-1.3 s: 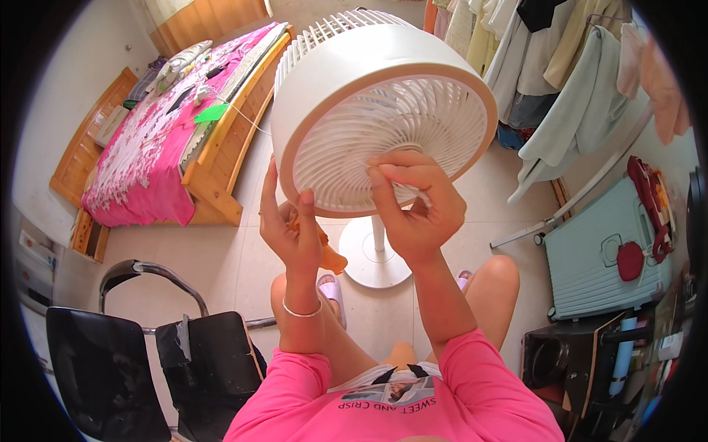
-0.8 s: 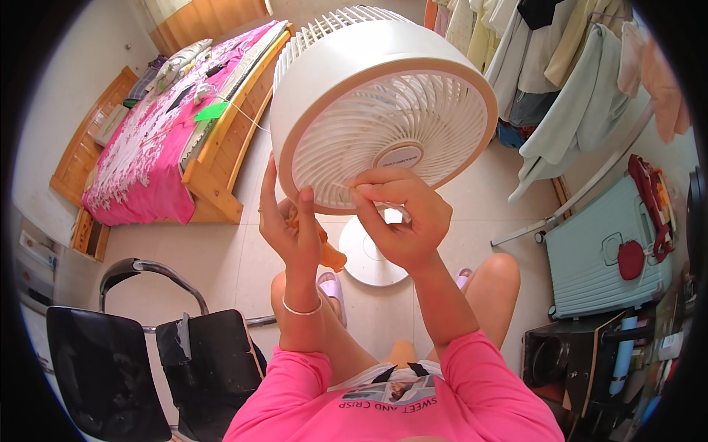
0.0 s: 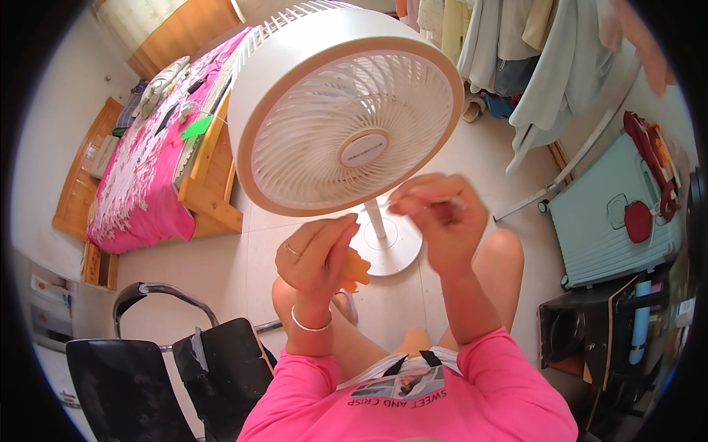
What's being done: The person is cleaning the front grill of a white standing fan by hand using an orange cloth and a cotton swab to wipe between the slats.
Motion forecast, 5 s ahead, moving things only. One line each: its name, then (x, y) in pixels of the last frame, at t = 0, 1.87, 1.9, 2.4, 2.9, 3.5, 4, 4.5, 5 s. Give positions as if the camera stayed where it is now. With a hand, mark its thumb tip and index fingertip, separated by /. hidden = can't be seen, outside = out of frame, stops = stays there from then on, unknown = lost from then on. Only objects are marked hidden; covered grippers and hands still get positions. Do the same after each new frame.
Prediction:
white standing fan: (346, 113) (348, 111) (348, 111) (340, 104) (350, 114) (356, 117) stops
orange cloth: (352, 269) (314, 241) (314, 241) (262, 226) (244, 137) (252, 141) (258, 146) stops
cotton swab: (387, 206) (399, 105) (397, 104) (421, 126) (398, 122) (402, 126) (406, 123) (400, 125) (396, 125)
left hand: (352, 221)/(345, 215) (284, 192)/(233, 173) (284, 192)/(233, 173) (223, 166)/(200, 137) (401, 25)/(384, 20) (413, 22)/(397, 20) (413, 26)/(397, 24) (410, 26)/(395, 24) (415, 21)/(397, 18)
right hand: (398, 208)/(410, 197) (407, 120)/(413, 117) (407, 121)/(412, 119) (427, 142)/(452, 135) (408, 144)/(425, 135) (406, 148)/(418, 136) (409, 142)/(421, 135) (407, 144)/(423, 139) (397, 138)/(410, 134)

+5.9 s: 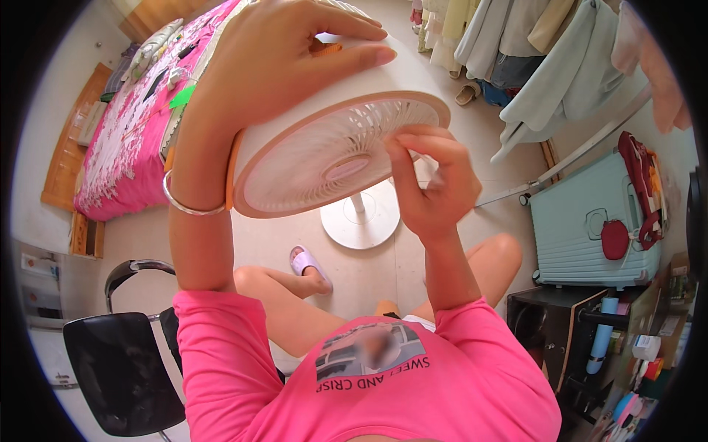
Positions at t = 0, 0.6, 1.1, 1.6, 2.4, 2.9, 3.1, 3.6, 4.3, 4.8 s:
orange cloth: (232, 171) (234, 177) (244, 182) (246, 173) (251, 176) (250, 176) (250, 176) (251, 179) (256, 178) (252, 167)
cotton swab: (385, 137) (364, 156) (355, 138) (345, 141) (368, 139) (383, 141) (376, 156) (371, 158) (368, 154) (377, 171)
left hand: (377, 54)/(375, 37) (386, 52)/(376, 39) (383, 49)/(366, 42) (382, 53)/(362, 47) (382, 51)/(364, 37) (381, 52)/(367, 40) (385, 51)/(368, 42) (386, 53)/(369, 40) (395, 50)/(369, 44) (382, 40)/(364, 35)
right hand: (390, 143)/(407, 140) (372, 161)/(382, 160) (366, 151)/(376, 151) (357, 153)/(365, 152) (386, 146)/(406, 139) (395, 151)/(411, 148) (382, 160)/(395, 158) (380, 168)/(388, 169) (376, 161)/(382, 166) (384, 172)/(390, 179)

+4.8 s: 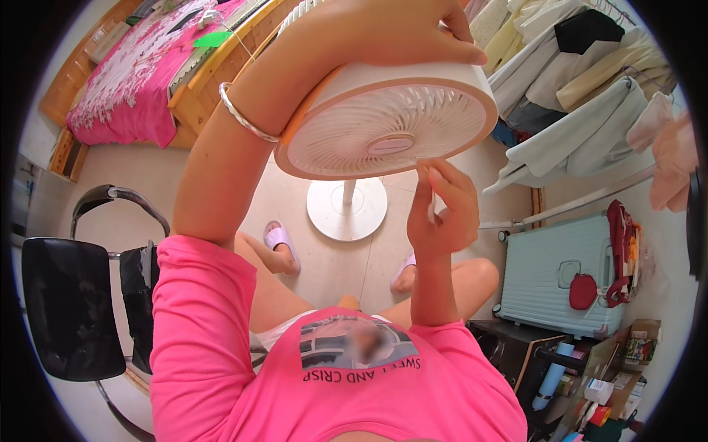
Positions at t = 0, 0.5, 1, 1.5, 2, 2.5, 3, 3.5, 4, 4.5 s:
white standing fan: (383, 110) (387, 119) (386, 121) (382, 111) (383, 113) (386, 111) (383, 111) (385, 107) (399, 108) (398, 113)
orange cloth: (299, 116) (303, 127) (311, 128) (305, 118) (303, 120) (308, 119) (295, 117) (289, 111) stops
cotton swab: (417, 160) (413, 146) (417, 149) (416, 160) (404, 137) (407, 183) (409, 140) (403, 136) (410, 169) (418, 152)
left hand: (472, 52)/(449, 41) (477, 64)/(448, 50) (479, 66)/(445, 50) (474, 53)/(444, 43) (473, 55)/(449, 47) (479, 52)/(455, 42) (469, 49)/(443, 38) (463, 46)/(444, 33) (469, 52)/(460, 36) (449, 39)/(449, 33)
right hand: (422, 164)/(429, 170) (417, 155)/(422, 161) (418, 157)/(429, 163) (418, 161)/(425, 166) (407, 144)/(413, 150) (415, 188)/(424, 197) (414, 147)/(421, 152) (412, 147)/(419, 149) (413, 171)/(431, 180) (417, 168)/(433, 175)

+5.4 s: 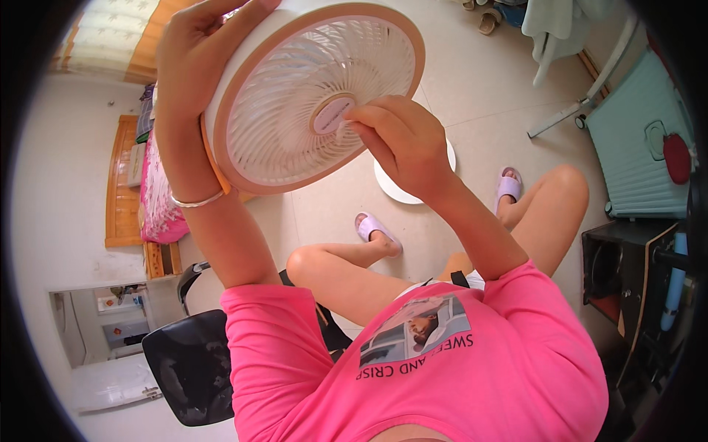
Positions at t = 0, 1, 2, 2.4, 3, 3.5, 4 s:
white standing fan: (312, 91) (308, 95) (302, 96) (301, 95) (294, 100) (291, 106) (288, 96)
orange cloth: (216, 171) (222, 164) (223, 169) (223, 170) (227, 173) (238, 174) (240, 171)
cotton swab: (344, 124) (323, 106) hidden hidden hidden hidden (421, 119)
left hand: outside (278, 1)/outside outside outside outside outside (248, 2)/outside
right hand: (358, 127)/(356, 115) (348, 123)/(336, 115) (331, 83)/outside (332, 99)/outside (335, 94)/outside (334, 104)/outside (434, 122)/(419, 94)

